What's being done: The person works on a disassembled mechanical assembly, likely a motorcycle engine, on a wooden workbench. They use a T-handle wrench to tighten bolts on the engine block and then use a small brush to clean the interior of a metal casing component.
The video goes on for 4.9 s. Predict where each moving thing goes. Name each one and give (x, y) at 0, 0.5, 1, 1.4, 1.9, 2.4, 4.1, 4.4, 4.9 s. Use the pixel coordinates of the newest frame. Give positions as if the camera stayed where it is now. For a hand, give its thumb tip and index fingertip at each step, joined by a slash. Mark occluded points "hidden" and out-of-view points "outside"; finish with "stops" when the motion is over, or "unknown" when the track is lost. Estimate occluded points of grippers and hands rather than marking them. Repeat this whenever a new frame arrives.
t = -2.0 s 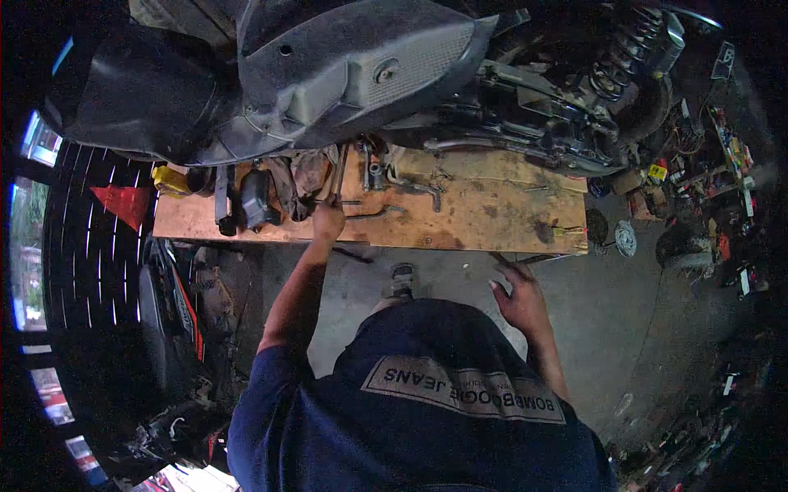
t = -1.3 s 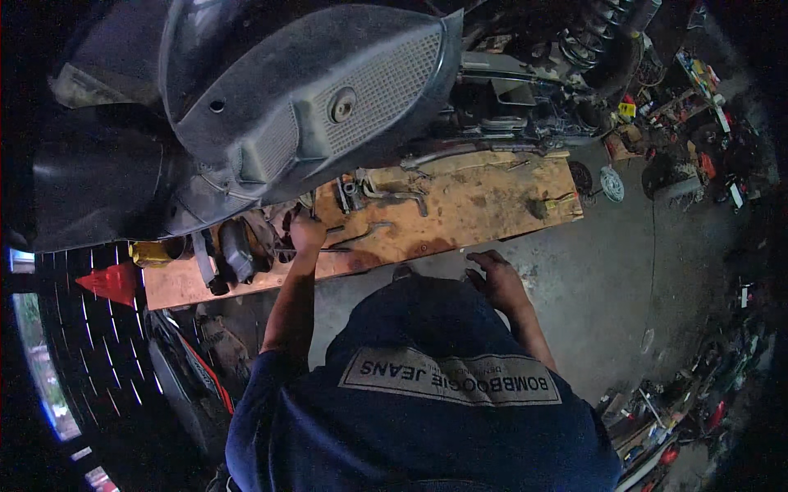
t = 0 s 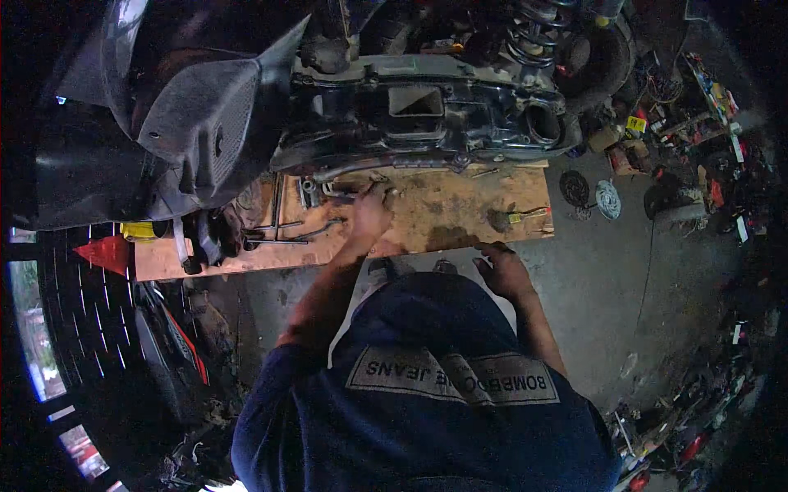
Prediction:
small metal bolt: (387, 189) (422, 216) (392, 231) (412, 236) (313, 126) hidden hidden hidden hidden
small metal bolt: hidden (376, 178) (376, 178) (376, 178) (376, 178) (376, 178) (374, 180) (415, 186) (523, 207)
left hand: (394, 194)/(389, 188) (421, 217)/(421, 213) (392, 227)/(393, 237) (407, 240)/(407, 233) (317, 143)/(308, 135) (300, 109)/(284, 100) (324, 99)/(293, 79) (316, 101)/(287, 87) (297, 110)/(270, 109)
right hand: (479, 263)/(481, 247) (431, 227)/(430, 212) (415, 236)/(413, 231) (427, 234)/(422, 228) (423, 231)/(418, 214) (457, 231)/(455, 223) (379, 200)/(371, 183) (386, 209)/(387, 190) (526, 205)/(529, 196)

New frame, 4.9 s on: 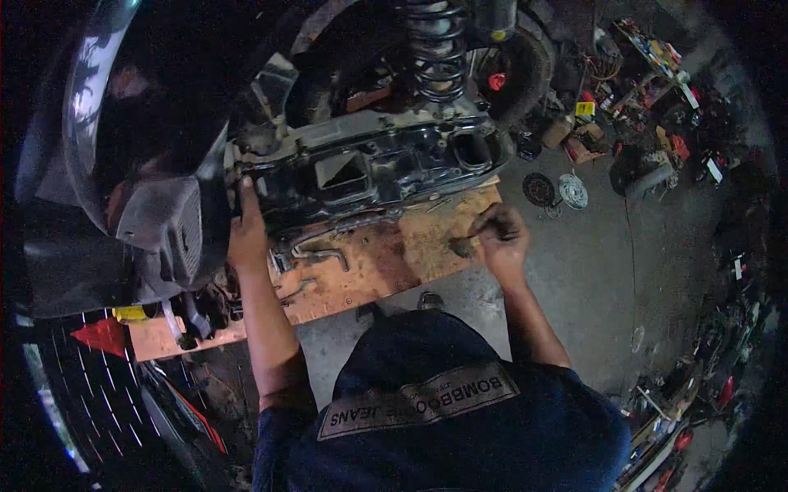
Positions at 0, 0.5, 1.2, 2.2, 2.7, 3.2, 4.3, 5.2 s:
T-handle socket wrench: (252, 281) (252, 281) (252, 281) (252, 281) (261, 263) (282, 296) (355, 322) (494, 246)
small metal bolt: (474, 234) (472, 138) (461, 130) hidden hidden hidden hidden hidden
left hand: (252, 185)/(231, 186) (247, 183)/(224, 169) (248, 183)/(225, 178) (286, 293)/(275, 287) (266, 279)/(261, 278) (304, 313)/(303, 308) (365, 318)/(373, 274) (491, 223)/(497, 215)
right hand: (481, 229)/(482, 220) (479, 142)/(485, 133) (469, 132)/(475, 122) (510, 210)/(516, 200) (436, 288)/(436, 280) (383, 339)/(390, 326) (385, 378)/(398, 358) (493, 321)/(502, 307)

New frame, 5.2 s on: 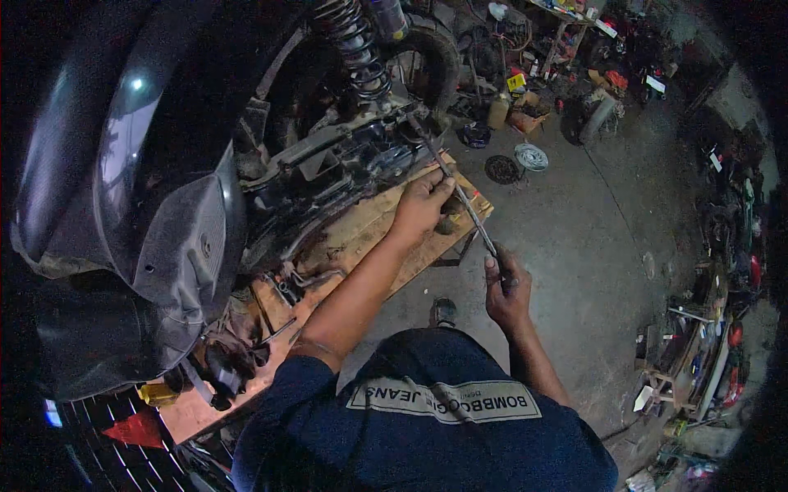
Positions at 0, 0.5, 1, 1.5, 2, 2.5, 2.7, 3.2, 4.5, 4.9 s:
T-handle socket wrench: (458, 191) (455, 185) (463, 190) (466, 186) (474, 179) (471, 177) (472, 179) (468, 180) stops
left hand: (451, 181)/(455, 176) (446, 176)/(453, 172) (499, 205)/(524, 220) (490, 186)/(502, 198) (484, 172)/(493, 186) (476, 168)/(487, 180) (475, 169)/(487, 180) (473, 170)/(484, 182) stops
right hand: (489, 261)/(492, 247) (491, 252)/(494, 234) (521, 253)/(531, 234) (515, 257)/(534, 236) (556, 262)/(533, 286) (526, 263)/(544, 243) (525, 258)/(536, 237) (517, 255)/(522, 242) (510, 247)/(508, 246) (522, 249)/(529, 237)

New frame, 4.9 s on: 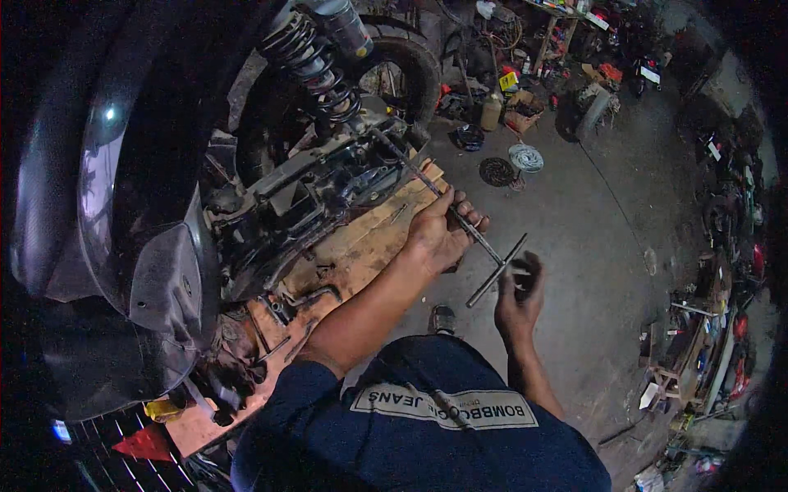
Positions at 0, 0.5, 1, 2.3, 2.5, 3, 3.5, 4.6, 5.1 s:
left hand: (448, 187)/(458, 199) (454, 198)/(467, 207) (469, 201)/(475, 219) (484, 240)/(482, 237) (483, 245)/(485, 235) (482, 239)/(487, 232) (467, 255)/(475, 243) (438, 186)/(439, 178) (449, 181)/(438, 175)
right hand: (508, 267)/(517, 254) (497, 274)/(499, 262) (502, 267)/(482, 279) (510, 251)/(489, 271) (508, 263)/(502, 260) (499, 262)/(506, 247) (496, 258)/(483, 274) (490, 266)/(492, 247) (494, 259)/(490, 232)

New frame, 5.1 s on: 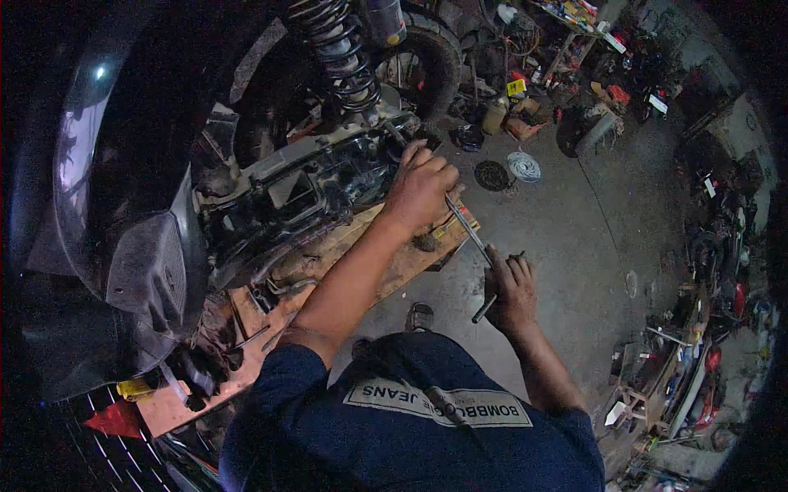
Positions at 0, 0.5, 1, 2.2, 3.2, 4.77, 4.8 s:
T-handle socket wrench: (451, 204) (453, 208) (447, 212) (315, 303) (300, 314) (301, 328) (301, 331)
left hand: (458, 188)/(448, 181) (461, 197)/(450, 179) (454, 206)/(450, 188) (245, 244)/(230, 224) (232, 222)/(221, 207) (310, 321)/(309, 348) (309, 320)/(308, 347)
right hand: (492, 274)/(493, 247) (479, 273)/(481, 253) (502, 283)/(469, 260) (380, 375)/(369, 336) (332, 387)/(321, 344) (345, 396)/(367, 389) (352, 401)/(364, 393)

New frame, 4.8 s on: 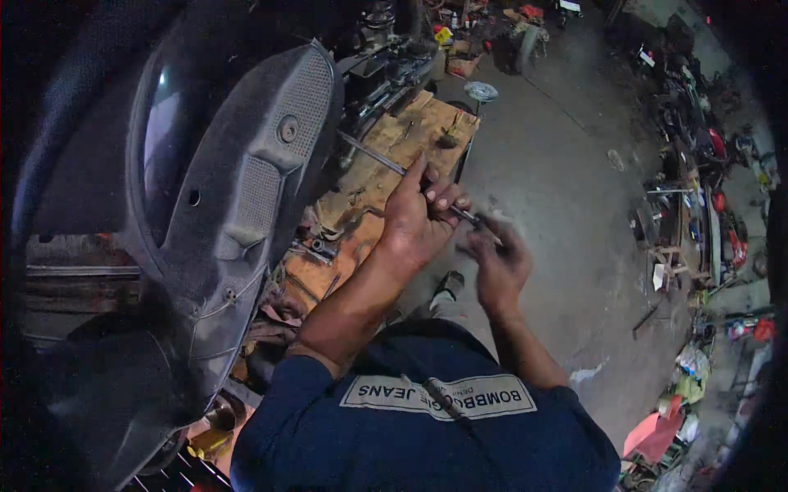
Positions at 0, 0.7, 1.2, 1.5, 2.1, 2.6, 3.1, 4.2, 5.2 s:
left hand: (419, 155)/(428, 177) (403, 141)/(412, 162) (405, 136)/(415, 155) (401, 131)/(409, 149) (392, 130)/(403, 149) (391, 133)/(401, 153) (388, 133)/(400, 153) (417, 149)/(416, 188) (419, 150)/(416, 183)
right hand: (479, 233)/(485, 218) (480, 233)/(489, 213) (483, 215)/(490, 196) (521, 211)/(492, 226) (494, 216)/(506, 189) (480, 214)/(476, 224) (474, 226)/(484, 194) (468, 223)/(473, 222) (481, 223)/(501, 191)

